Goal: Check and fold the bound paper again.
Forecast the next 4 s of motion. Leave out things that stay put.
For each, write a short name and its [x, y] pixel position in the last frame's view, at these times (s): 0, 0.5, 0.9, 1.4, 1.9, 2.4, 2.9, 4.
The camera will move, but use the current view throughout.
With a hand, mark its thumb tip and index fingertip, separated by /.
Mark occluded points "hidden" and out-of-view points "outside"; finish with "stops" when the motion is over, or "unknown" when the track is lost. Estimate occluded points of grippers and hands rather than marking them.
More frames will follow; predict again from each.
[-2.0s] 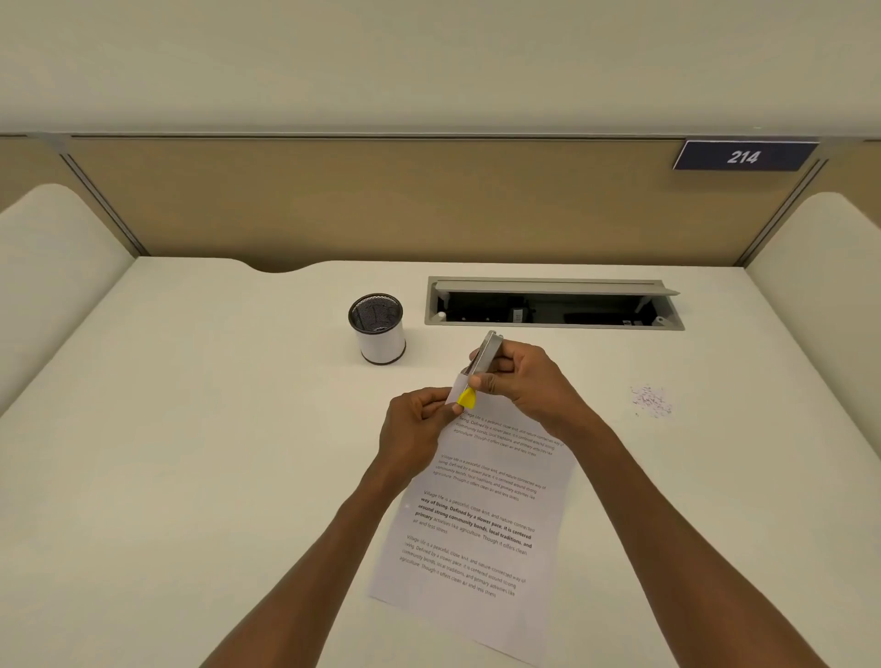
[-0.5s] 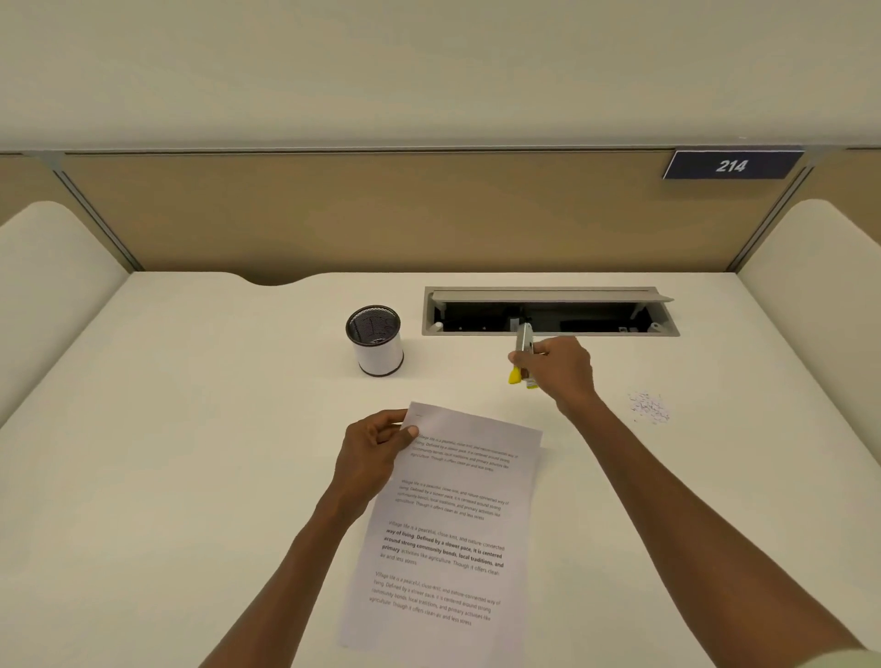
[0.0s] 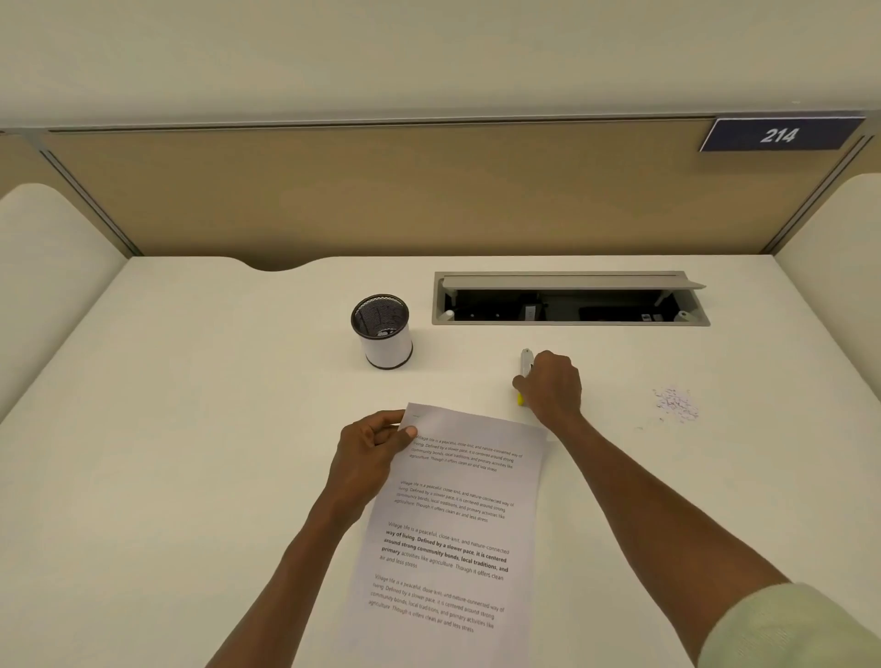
printed white paper sheets: [447, 537] [447, 542] [457, 511] [477, 456] [489, 477] [506, 531] [479, 529] [462, 495]
left hand: [413, 431]/[417, 417] [407, 428]/[412, 414] [395, 418]/[398, 405] [371, 387]/[375, 376] [374, 426]/[388, 418] [309, 429]/[320, 385] [329, 435]/[337, 400] [357, 413]/[340, 395]
right hand: [522, 382]/[535, 382] [542, 348]/[550, 394] [521, 470]/[518, 450] [566, 429]/[558, 425] [583, 448]/[578, 450] [663, 491]/[659, 470] [628, 456]/[694, 388] [570, 444]/[549, 415]

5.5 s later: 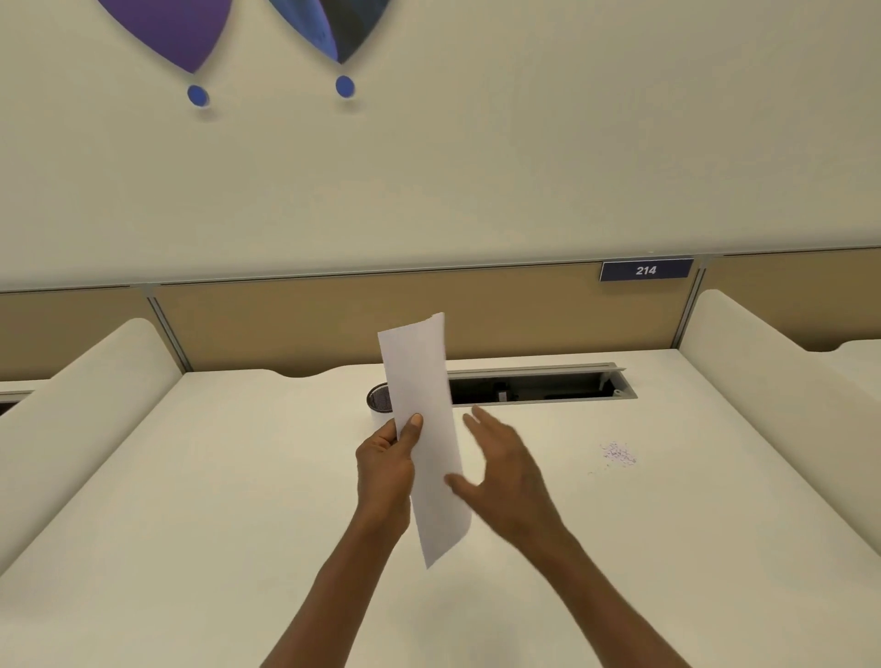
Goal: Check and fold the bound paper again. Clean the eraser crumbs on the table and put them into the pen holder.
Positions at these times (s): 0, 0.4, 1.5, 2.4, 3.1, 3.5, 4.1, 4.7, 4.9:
printed white paper sheets: [432, 434] [434, 400] [343, 511] [274, 516] stops
left hand: [418, 417]/[428, 415] [438, 405]/[441, 406] [283, 510]/[278, 498] [212, 523]/[213, 518] [214, 525]/[213, 523] [234, 510]/[229, 499] [408, 498]/[386, 470] [466, 500]/[430, 475] [469, 497]/[425, 473]
right hand: [448, 471]/[468, 406] [435, 483]/[464, 430] [408, 508]/[398, 503] [334, 524]/[331, 526] [327, 530]/[333, 526] [360, 511]/[362, 506] [502, 516]/[506, 496] [607, 505]/[603, 509] [607, 485]/[599, 483]

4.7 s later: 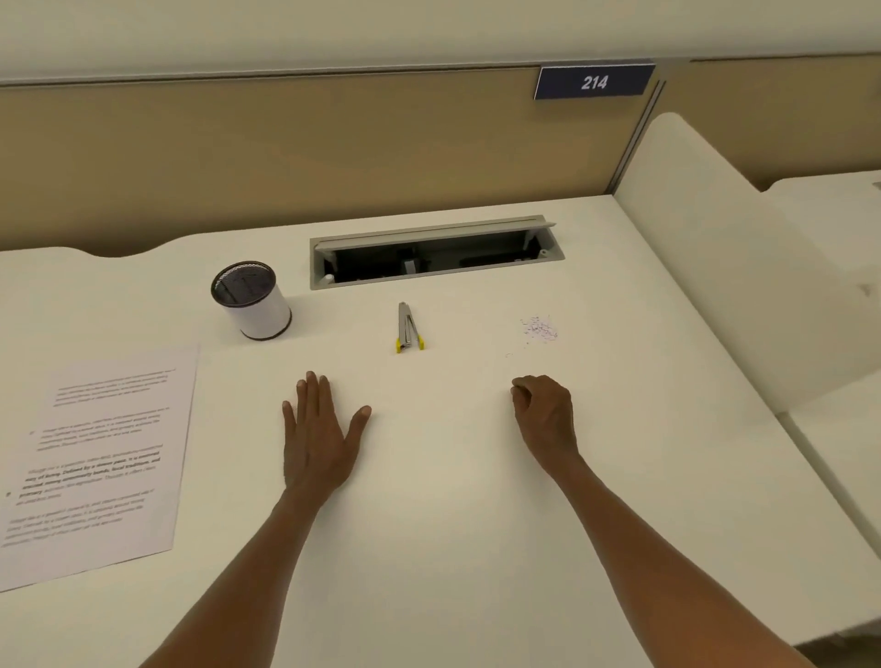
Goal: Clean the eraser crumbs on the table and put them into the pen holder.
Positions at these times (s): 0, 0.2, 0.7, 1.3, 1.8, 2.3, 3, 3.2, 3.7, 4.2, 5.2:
small purplish-white eraser crumbs: [540, 329] [540, 329] [540, 329] [540, 329] [540, 329] [540, 329] [540, 329] [540, 329] [540, 329] [530, 327] [522, 312]
right hand: [525, 392]/[520, 396] [526, 369]/[518, 366] [516, 353]/[510, 357] [486, 342]/[472, 345] [290, 282]/[283, 291] [259, 267]/[251, 274] [361, 308]/[344, 306] [434, 330]/[418, 328] [559, 336]/[568, 325] [546, 332]/[545, 340] [523, 311]/[522, 309]

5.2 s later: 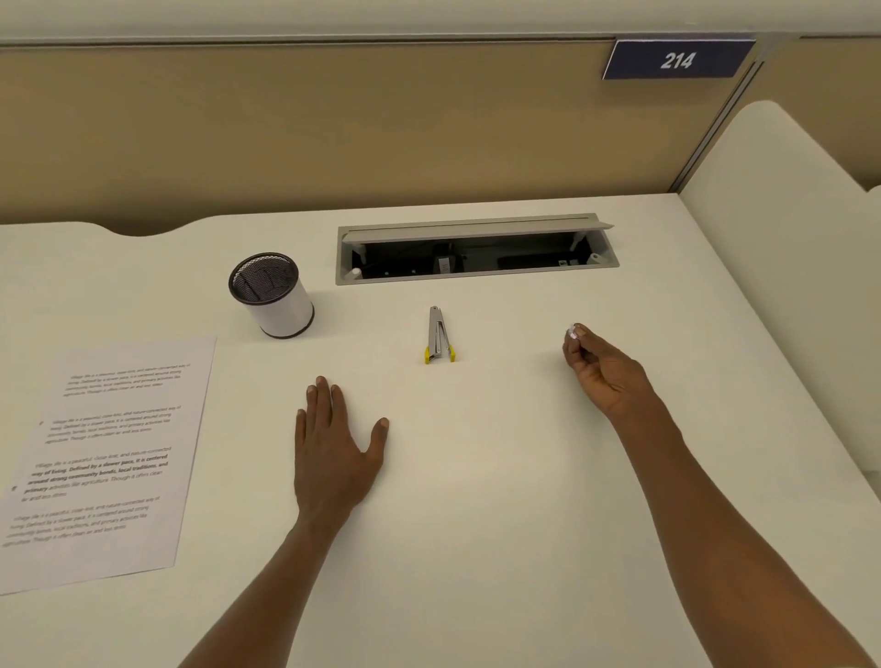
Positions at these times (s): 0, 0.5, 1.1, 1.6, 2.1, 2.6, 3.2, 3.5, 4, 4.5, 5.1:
small purplish-white eraser crumbs: [571, 332] [459, 295] [294, 259] [572, 349] stops
right hand: [574, 332]/[570, 326] [456, 295]/[450, 289] [282, 258]/[280, 255] [282, 263]/[271, 263] [280, 258]/[258, 268] [269, 263]/[243, 263] [407, 292]/[392, 282] [590, 340]/[577, 325] [577, 338]/[582, 313] [604, 368]/[627, 340] [575, 318]/[594, 296]

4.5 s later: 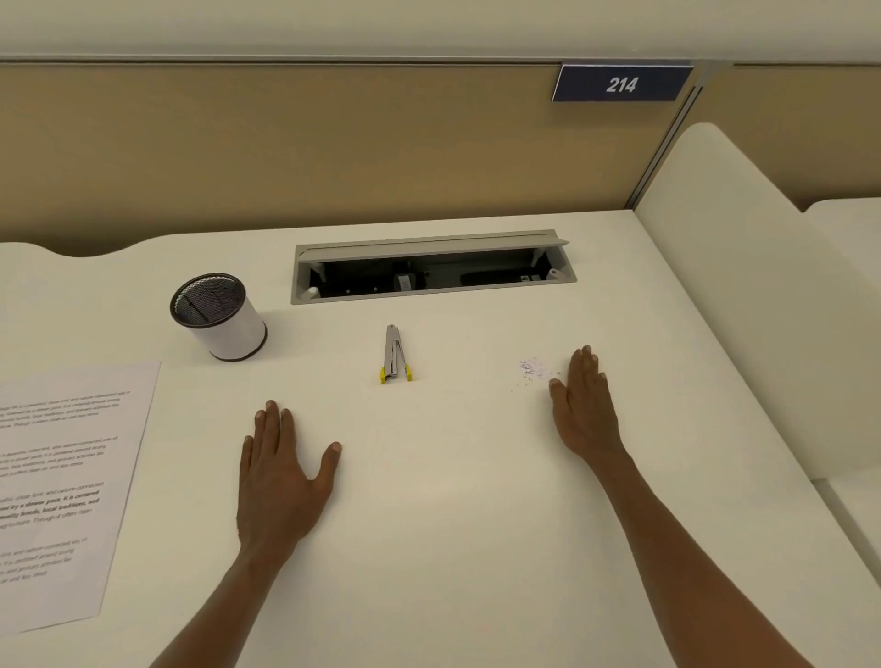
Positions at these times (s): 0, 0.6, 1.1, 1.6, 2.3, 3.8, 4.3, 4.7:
small purplish-white eraser crumbs: [531, 369] [531, 369] hidden hidden [522, 379] [307, 299] [211, 284] [209, 317]
right hand: [561, 383]/[583, 354] [532, 333]/[551, 311] [528, 378]/[515, 357] [533, 393]/[520, 365] [541, 382]/[526, 385] [310, 307]/[305, 297] [218, 287]/[215, 283] [221, 291]/[209, 298]

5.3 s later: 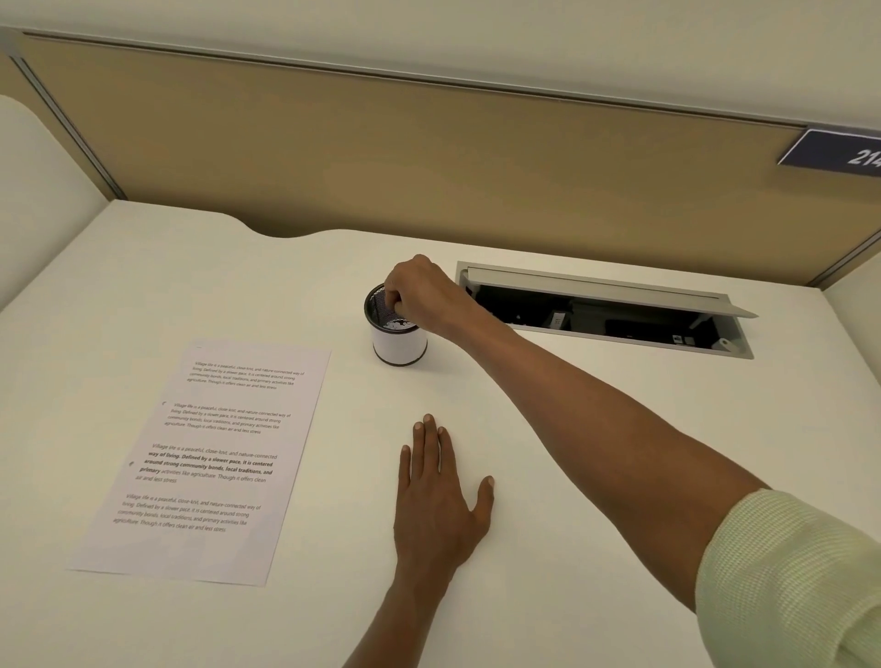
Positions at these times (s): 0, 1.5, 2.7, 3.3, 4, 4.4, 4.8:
right hand: [417, 303]/[398, 312] [525, 387]/[532, 347] [658, 458]/[721, 450] [698, 476]/[678, 457] [682, 469]/[674, 457] [692, 473]/[691, 486] [702, 473]/[692, 481]

